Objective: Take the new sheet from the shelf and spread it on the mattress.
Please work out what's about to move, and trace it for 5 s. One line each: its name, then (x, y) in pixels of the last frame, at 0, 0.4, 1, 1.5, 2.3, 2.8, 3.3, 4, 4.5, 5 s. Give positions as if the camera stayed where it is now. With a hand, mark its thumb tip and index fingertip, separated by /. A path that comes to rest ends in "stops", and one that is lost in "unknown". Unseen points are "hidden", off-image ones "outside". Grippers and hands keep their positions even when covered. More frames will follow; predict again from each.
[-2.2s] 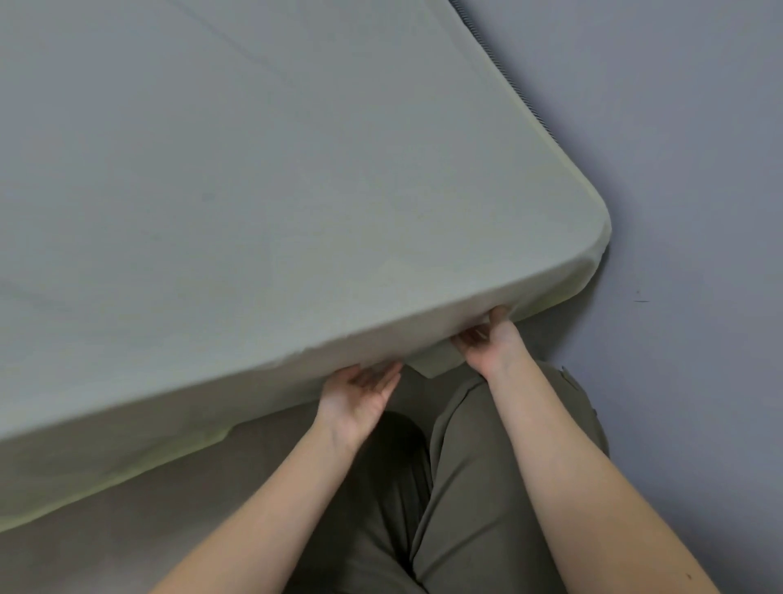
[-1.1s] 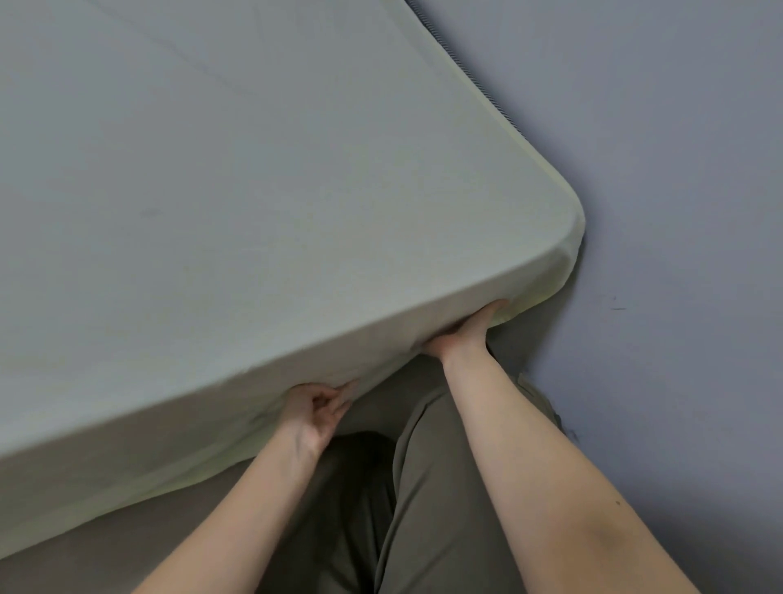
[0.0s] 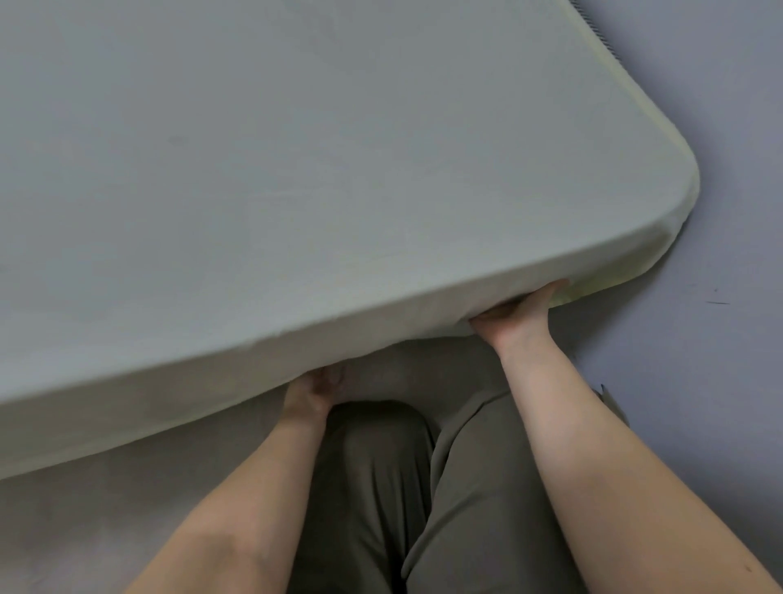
pale green bed sheet: (318, 184) (301, 178) (316, 180) (319, 182) (352, 176) (353, 172) (341, 154) (305, 151) (204, 165) (41, 186)
left hand: (325, 364)/(320, 350) (367, 367)/(371, 352) (349, 338)/(353, 320) (386, 348)/(396, 342) (457, 337)/(451, 294) (457, 332)/(453, 294) (458, 328)/(448, 299) (458, 336)/(464, 321) (240, 398)/(245, 386) outside/(30, 424)
right hand: (562, 272)/(500, 251) (565, 271)/(502, 249) (578, 263)/(508, 246) (570, 269)/(501, 249) (572, 267)/(494, 258) (466, 318)/(473, 312) (551, 282)/(553, 261) (525, 303)/(531, 293) (439, 329)/(429, 321) (267, 386)/(262, 376)

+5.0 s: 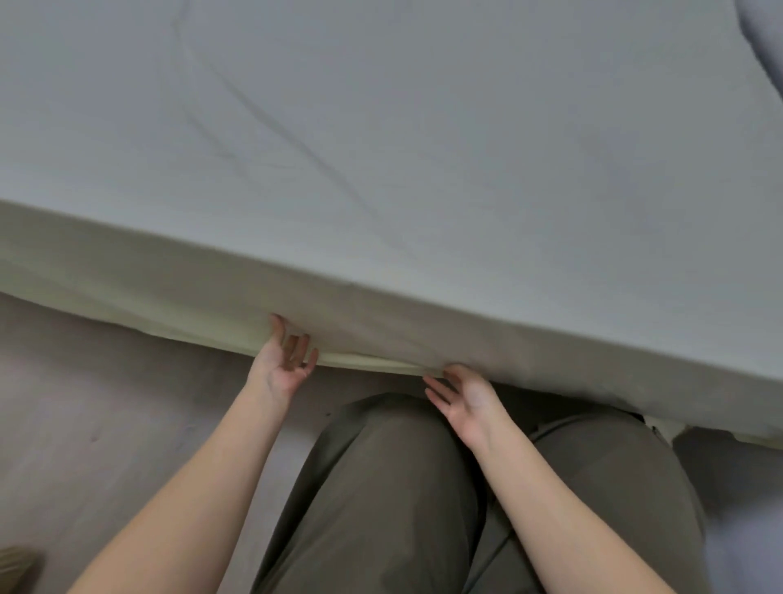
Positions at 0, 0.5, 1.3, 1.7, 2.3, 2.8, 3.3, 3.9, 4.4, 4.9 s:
pale green bed sheet: (398, 184) (356, 192) (333, 200) (337, 205) (347, 201) (347, 195) (330, 195) (335, 200) (262, 136) (233, 92)
left hand: (283, 308)/(297, 314) (312, 343)/(305, 343) (312, 343)/(314, 327) (309, 366)/(312, 327) (310, 337)/(303, 317) (308, 336)/(314, 318) (306, 339)/(316, 323) (304, 337)/(303, 321) (68, 166)/(28, 200) (58, 192)/(18, 220)
right hand: (441, 372)/(440, 363) (414, 370)/(418, 364) (399, 360)/(401, 349) (399, 361)/(401, 347) (387, 361)/(398, 339) (396, 355)/(394, 349) (396, 355)/(398, 345) (400, 351)/(390, 348) (171, 241)/(163, 178) (190, 263)/(161, 207)

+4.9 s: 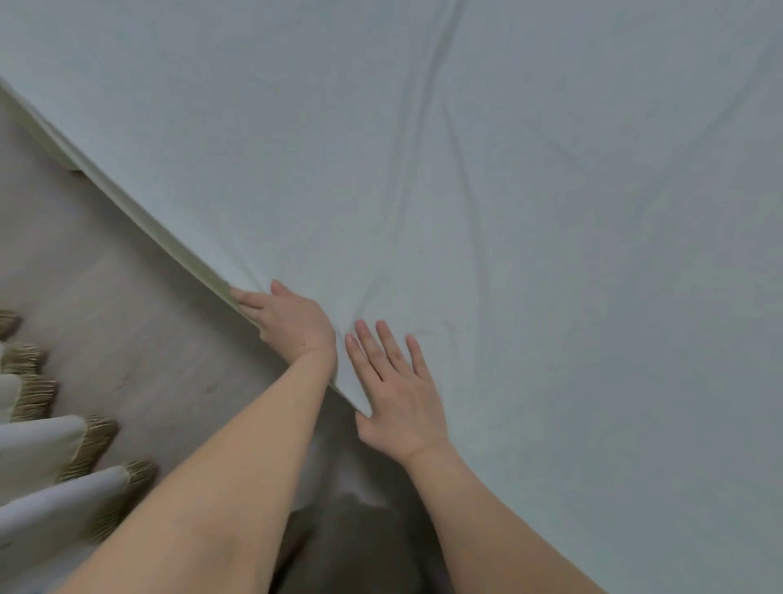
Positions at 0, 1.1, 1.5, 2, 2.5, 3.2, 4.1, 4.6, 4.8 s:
pale green bed sheet: (471, 227) (340, 202) (346, 222) (357, 213) (320, 214) (321, 208) (321, 211) (331, 208) (321, 207)
left hand: (272, 284)/(230, 293) (196, 250)/(203, 247) (252, 306)/(234, 314) (264, 299)/(281, 299) (239, 322)/(251, 304) (255, 297)/(258, 295) (263, 311)/(267, 308) (262, 298)/(264, 300) (252, 300)/(263, 294)
right hand: (364, 411)/(356, 336) (354, 399)/(355, 346) (313, 409)/(295, 379) (311, 378)/(324, 365) (304, 362)/(308, 364) (299, 359)/(316, 353) (298, 356)/(307, 340) (293, 359)/(311, 338) (303, 354)/(310, 334)

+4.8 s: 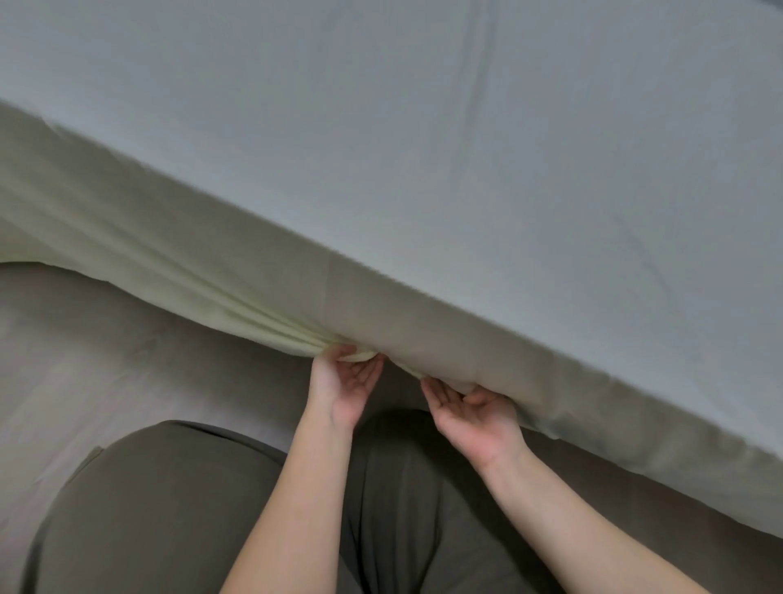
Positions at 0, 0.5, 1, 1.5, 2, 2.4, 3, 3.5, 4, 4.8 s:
pale green bed sheet: (434, 208) (432, 201) (398, 180) (291, 96) (262, 75) (233, 33) (225, 85) (223, 94) (181, 83) (206, 99)
left hand: (360, 349)/(367, 337) (376, 354)/(367, 333) (321, 325)/(337, 325) (211, 284)/(221, 271) (111, 222)/(107, 227) outside (86, 218)/(85, 227) (135, 248)/(134, 242) (107, 244)/(115, 236) (158, 248)/(162, 239)
right hand: (456, 394)/(441, 369) (461, 367)/(447, 352) (360, 399)/(343, 372) (270, 235)/(193, 155) (300, 226)/(203, 172) (296, 225)/(169, 179) (140, 302)/(184, 295) (210, 298)/(206, 292) (129, 260)/(137, 263) (176, 269)/(185, 257)

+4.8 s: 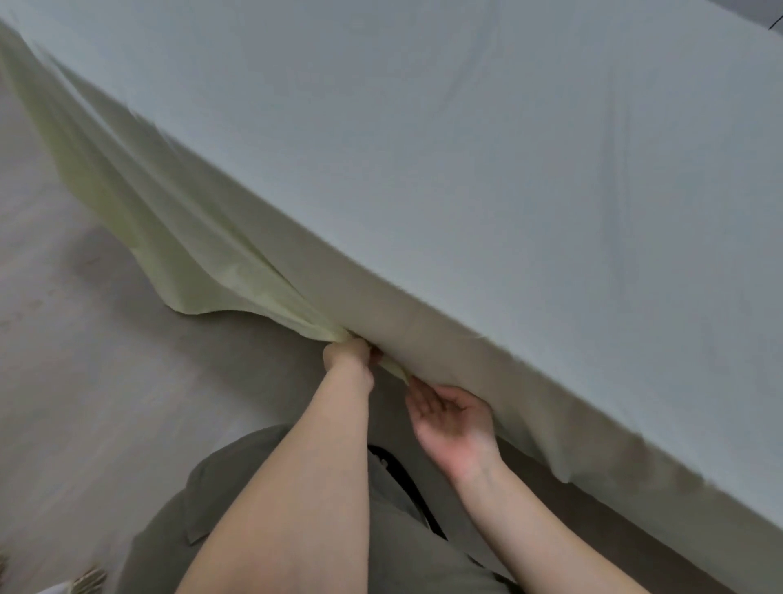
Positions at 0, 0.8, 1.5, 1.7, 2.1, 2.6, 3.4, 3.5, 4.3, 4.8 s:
pale green bed sheet: (459, 220) (454, 207) (465, 223) (448, 215) (417, 163) (344, 65) (291, 47) (295, 53) (287, 67) (315, 108)
left hand: (372, 346)/(367, 332) (309, 284)/(350, 278) (319, 283)/(347, 282) (329, 296)/(342, 300) (253, 270)/(254, 262) (94, 201)/(81, 183) (68, 124)/outside (87, 144)/outside (119, 189)/(121, 187) (130, 191)/(132, 180)
right hand: (427, 395)/(420, 373) (430, 394)/(426, 357) (433, 408)/(430, 382) (423, 401)/(409, 377) (279, 313)/(264, 315) (158, 134)/(106, 68) (173, 134)/(97, 61) (171, 138)/(97, 62) (179, 144)/(112, 81) (162, 271)/(161, 227)

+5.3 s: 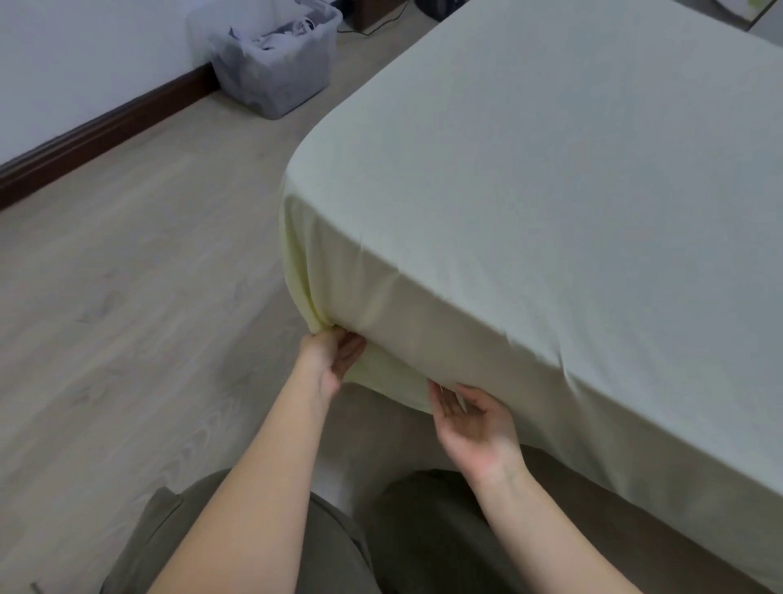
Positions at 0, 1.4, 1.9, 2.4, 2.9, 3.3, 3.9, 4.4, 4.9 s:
pale green bed sheet: (563, 257) (556, 257) (567, 262) (566, 262) (571, 264) (559, 265) (565, 269) (589, 252) (691, 208)
left hand: (345, 336)/(350, 324) (366, 357)/(374, 332) (405, 373)/(425, 340) (422, 371)/(425, 381) (437, 364)/(446, 351) (411, 382)/(424, 362) (388, 362)/(396, 331) (346, 324)/(349, 330) (468, 178)/(442, 141)
right hand: (447, 388)/(449, 366) (443, 390)/(445, 367) (446, 389)/(445, 365) (444, 390)/(445, 365) (447, 390)/(450, 361) (437, 405)/(448, 388) (525, 451)/(534, 420) (450, 425)/(433, 410) (606, 280)/(593, 231)

